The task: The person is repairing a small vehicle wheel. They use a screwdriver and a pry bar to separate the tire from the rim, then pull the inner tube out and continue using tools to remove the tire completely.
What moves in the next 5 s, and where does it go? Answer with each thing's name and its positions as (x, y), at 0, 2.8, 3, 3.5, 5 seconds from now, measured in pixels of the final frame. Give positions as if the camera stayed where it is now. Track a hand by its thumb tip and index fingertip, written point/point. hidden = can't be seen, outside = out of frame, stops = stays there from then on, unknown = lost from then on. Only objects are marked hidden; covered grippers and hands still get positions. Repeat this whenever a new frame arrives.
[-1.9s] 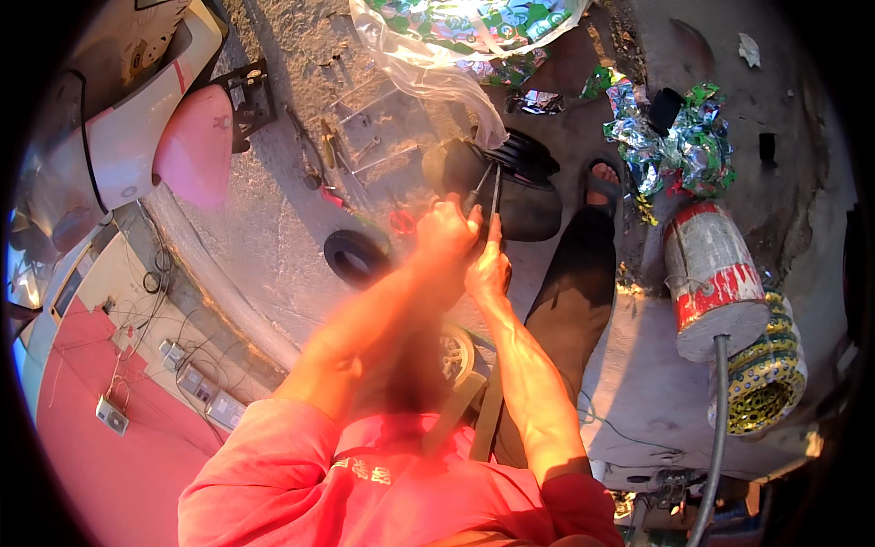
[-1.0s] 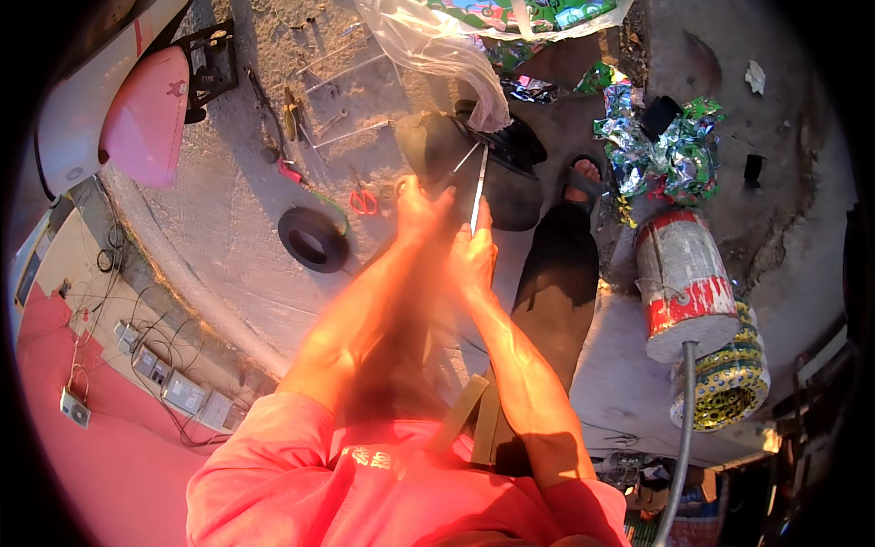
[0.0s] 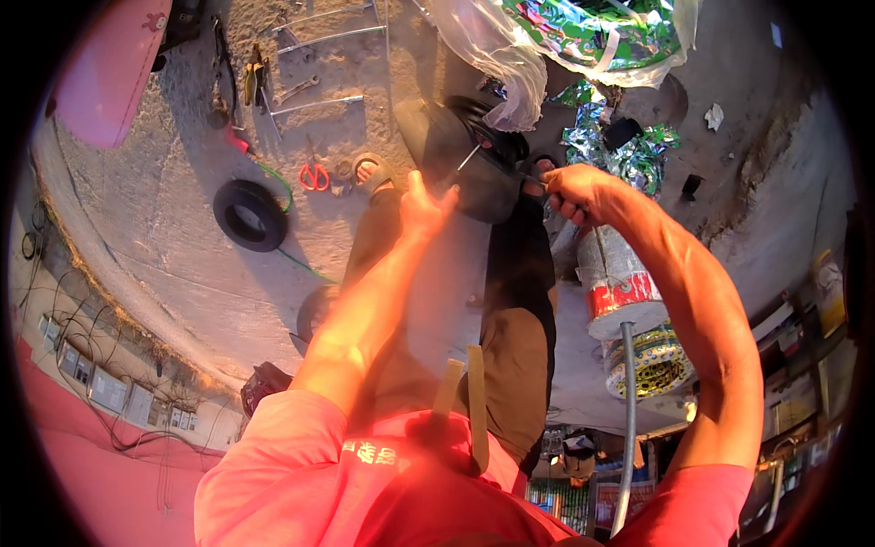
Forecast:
worn black tire: (458, 163) (467, 141) (466, 139) (463, 156) (469, 150)
black wheel rim with pink inserts: (492, 133) (513, 126) (522, 130) (507, 134) (523, 149)
dark-handled screwdriver: (457, 171) (474, 153) (475, 150) (461, 165) (476, 166)
metal pry bar: (539, 185) (508, 182) (501, 175) (533, 204) (509, 196)
left hand: (455, 188)/(424, 179) (469, 169)/(444, 149) (465, 167)/(442, 148) (453, 181)/(425, 164) (461, 178)/(444, 149)
right hand: (546, 187)/(534, 185) (489, 203)/(508, 189) (480, 201)/(499, 188) (540, 223)/(538, 204) (493, 211)/(510, 199)

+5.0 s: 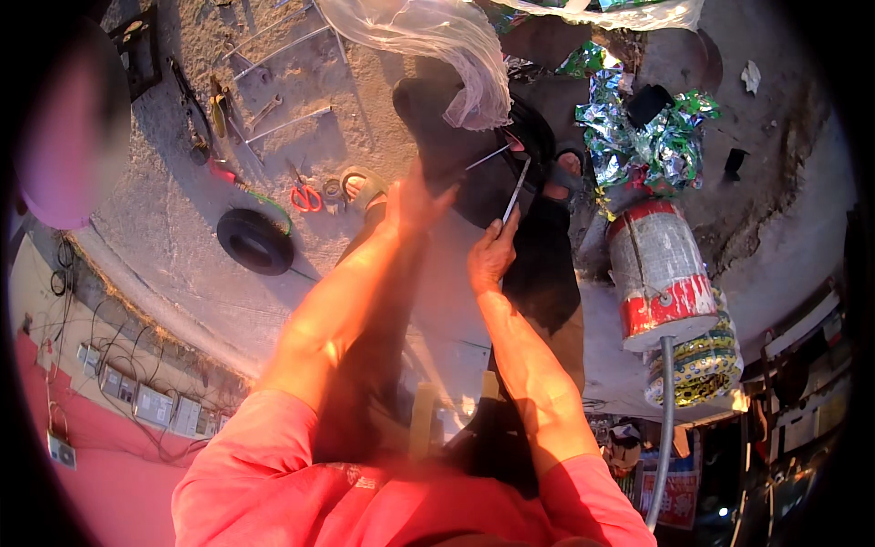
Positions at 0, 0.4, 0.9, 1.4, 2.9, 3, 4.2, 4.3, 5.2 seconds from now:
worn black tire: (458, 149) (424, 169) (399, 179) (371, 184) (418, 143) (405, 132) (375, 132) (377, 127) (372, 135)
black wheel rim with pink inserts: (524, 138) (483, 146) (461, 159) (415, 158) (450, 135) (442, 121) (410, 109) (419, 109) (401, 133)
dark-handled screwdriver: (463, 171) (425, 191) (402, 204) (368, 203) (319, 143) stops
metal pry bar: (514, 198) (510, 252) (544, 151) hidden hidden hidden hidden hidden hidden
left hand: (452, 185)/(427, 152) (415, 209)/(385, 186) (388, 223)/(361, 196) (356, 227)/(339, 195) (372, 106)/(383, 116) (361, 96)/(371, 110) (334, 71)/(344, 85) (338, 76)/(346, 88) (344, 64)/(344, 87)
right hand: (497, 219)/(516, 202) (511, 292)/(512, 273) (530, 181)/(539, 161) (417, 199)/(412, 131) (439, 177)/(447, 129) (424, 160)/(435, 113) (372, 172)/(379, 169) (378, 176)/(384, 173) (363, 202)/(366, 199)

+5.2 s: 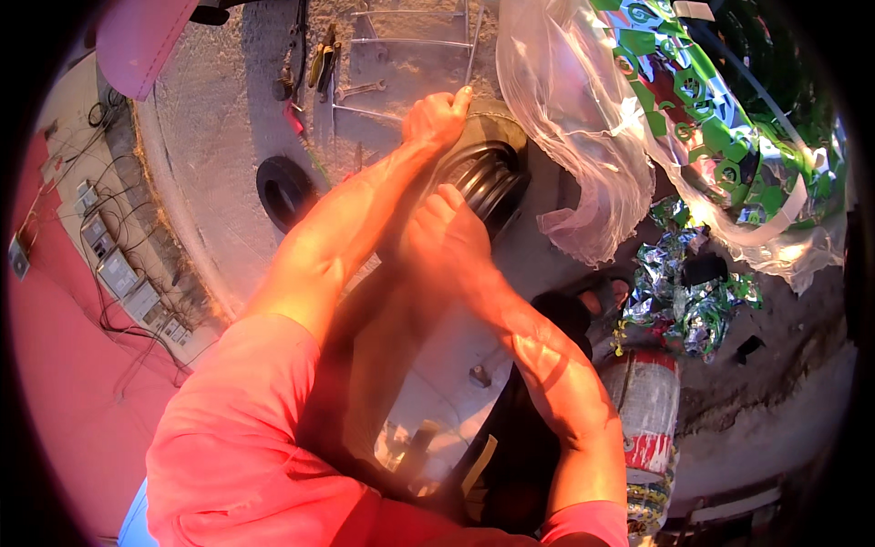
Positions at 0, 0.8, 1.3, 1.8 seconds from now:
worn black tire: (458, 175) (445, 224) (432, 223) (420, 211)
black wheel rim with pink inserts: (485, 189) (487, 248) (472, 233) (506, 275)
left hand: (468, 90)/(454, 110) (476, 152)/(447, 153) (456, 167)/(426, 158) (405, 123)/(399, 136)
right hand: (418, 236)/(422, 235) (488, 224)/(537, 188) (446, 244)/(478, 221) (525, 304)/(556, 281)

